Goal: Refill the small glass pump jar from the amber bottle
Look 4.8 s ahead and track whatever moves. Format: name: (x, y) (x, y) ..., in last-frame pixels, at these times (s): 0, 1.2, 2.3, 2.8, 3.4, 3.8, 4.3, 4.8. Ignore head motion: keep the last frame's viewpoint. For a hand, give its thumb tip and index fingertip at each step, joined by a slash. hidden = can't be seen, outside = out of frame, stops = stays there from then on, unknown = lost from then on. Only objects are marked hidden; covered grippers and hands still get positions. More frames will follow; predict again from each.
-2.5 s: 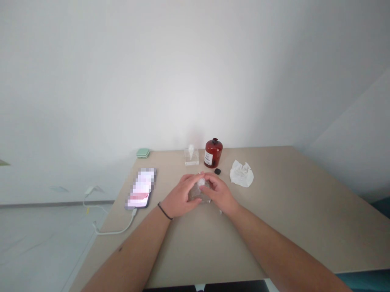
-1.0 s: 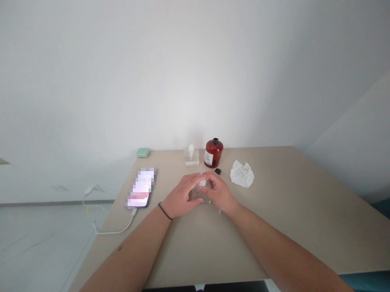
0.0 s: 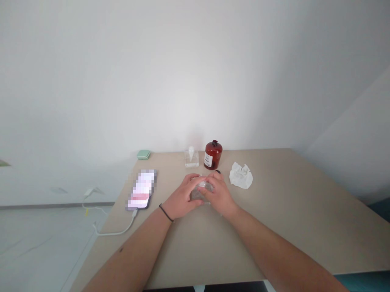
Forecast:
small clear glass pump jar: (200, 192) (201, 191) (200, 190) (182, 145) (176, 154) (177, 157) stops
left hand: (203, 201)/(206, 177) (204, 200)/(206, 177) (205, 203)/(194, 169) (204, 200)/(198, 172) (202, 198)/(204, 185) stops
right hand: (199, 186)/(199, 184) (200, 185)/(199, 183) (203, 187)/(196, 182) (187, 135)/(183, 129) (175, 146)/(172, 143) (176, 151)/(174, 149) (176, 151)/(173, 147) (214, 143)/(226, 130)

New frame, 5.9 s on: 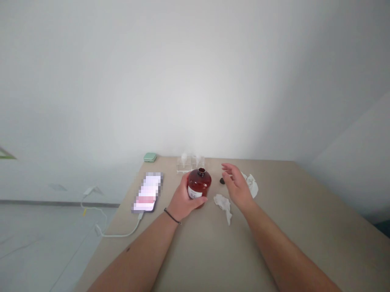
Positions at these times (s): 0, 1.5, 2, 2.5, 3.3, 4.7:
amber bottle with white label: (198, 185) (210, 208) (205, 190) (208, 196) (209, 193) (215, 201)
twisted crumpled white tissue: (224, 205) (226, 189) (222, 185) (219, 182) (219, 182) (228, 191)
left hand: (207, 198)/(195, 172) (210, 213)/(212, 193) (210, 201)/(201, 179) (215, 203)/(205, 185) (211, 202)/(206, 185) (214, 212)/(214, 191)
right hand: (223, 174)/(221, 165) (227, 181)/(218, 180) (220, 186)/(214, 182) (226, 186)/(217, 183) (223, 187)/(215, 184) (229, 179)/(230, 194)

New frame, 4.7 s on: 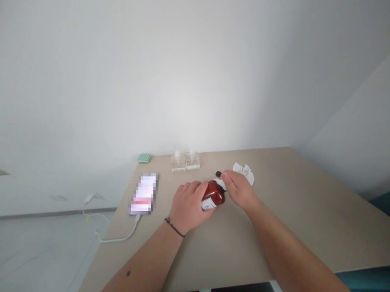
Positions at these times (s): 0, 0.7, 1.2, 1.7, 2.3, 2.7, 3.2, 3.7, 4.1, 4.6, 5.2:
amber bottle with white label: (210, 195) (211, 194) (211, 193) (211, 192) (205, 187) (197, 183) (194, 186) (196, 188) (196, 188) (197, 189) (204, 202)
twisted crumpled white tissue: (221, 184) (226, 182) (225, 182) (226, 184) (224, 188) (218, 194) (219, 200) stops
left hand: (211, 206)/(209, 185) (211, 203)/(209, 183) (211, 201)/(208, 182) (212, 202)/(208, 182) (206, 196)/(201, 177) (204, 192)/(192, 172) (201, 187)/(190, 174) (202, 190)/(192, 175) (202, 190)/(192, 175) (202, 191)/(192, 175) (209, 199)/(207, 186)
right hand: (222, 172)/(225, 187) (230, 167)/(222, 185) (228, 166)/(222, 184) (227, 165)/(222, 185) (222, 168)/(223, 190) (212, 179)/(215, 192) (229, 174)/(226, 168) (219, 175)/(216, 171) (221, 169)/(218, 166) (219, 172)/(218, 168) (226, 169)/(226, 165)

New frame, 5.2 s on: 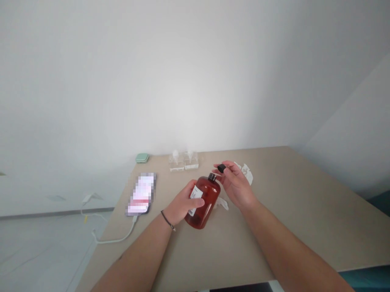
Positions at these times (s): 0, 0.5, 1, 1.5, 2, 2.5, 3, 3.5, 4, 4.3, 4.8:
small black bottle cap: (221, 168) (213, 177) stops
right hand: (224, 169)/(224, 165) (213, 177)/(212, 173) (214, 173)/(207, 170) (214, 173)/(208, 172) (215, 172)/(210, 174) (216, 171)/(209, 174) stops

